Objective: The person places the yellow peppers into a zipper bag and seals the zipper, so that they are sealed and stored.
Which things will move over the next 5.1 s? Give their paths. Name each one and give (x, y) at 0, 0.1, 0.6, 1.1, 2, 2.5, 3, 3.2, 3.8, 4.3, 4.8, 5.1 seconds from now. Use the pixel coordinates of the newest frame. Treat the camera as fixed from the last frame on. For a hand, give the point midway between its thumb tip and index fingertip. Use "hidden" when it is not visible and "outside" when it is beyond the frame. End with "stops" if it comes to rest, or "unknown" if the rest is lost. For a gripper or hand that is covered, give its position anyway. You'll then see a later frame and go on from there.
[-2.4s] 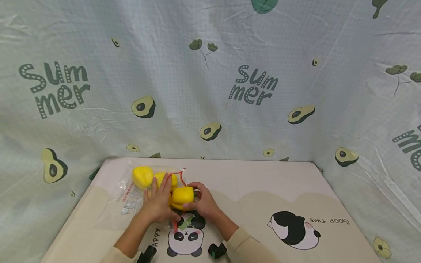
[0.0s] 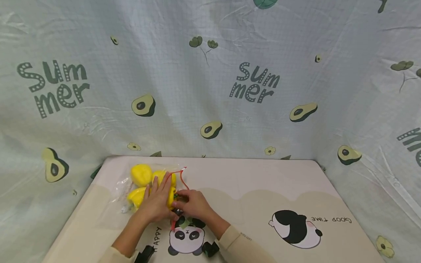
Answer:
right hand: (171, 198) (171, 198) (170, 197) (169, 196) (166, 196) (166, 196) (177, 187) (181, 183) (187, 169) (184, 168) (186, 166) (183, 163)

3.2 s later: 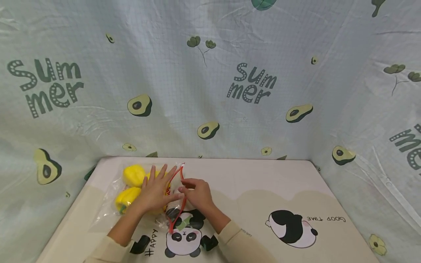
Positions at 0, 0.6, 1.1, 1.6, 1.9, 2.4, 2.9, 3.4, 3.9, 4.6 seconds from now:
left hand: (176, 180) (173, 159) (178, 163) (180, 163) (179, 163) (177, 162) (176, 161) stops
right hand: (178, 184) (184, 169) (180, 169) (182, 167) (180, 164) (179, 164) (179, 165) (178, 168) (178, 170) (177, 175)

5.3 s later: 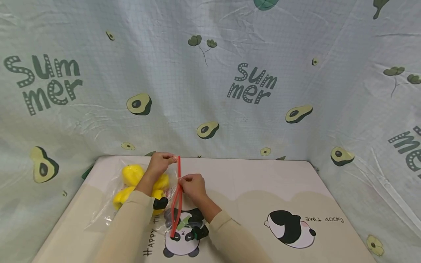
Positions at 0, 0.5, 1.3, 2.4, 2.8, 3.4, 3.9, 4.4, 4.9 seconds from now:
right hand: (176, 180) (176, 184) (175, 188) (174, 198) (174, 203) (173, 211) (173, 215) (172, 220) (172, 227)

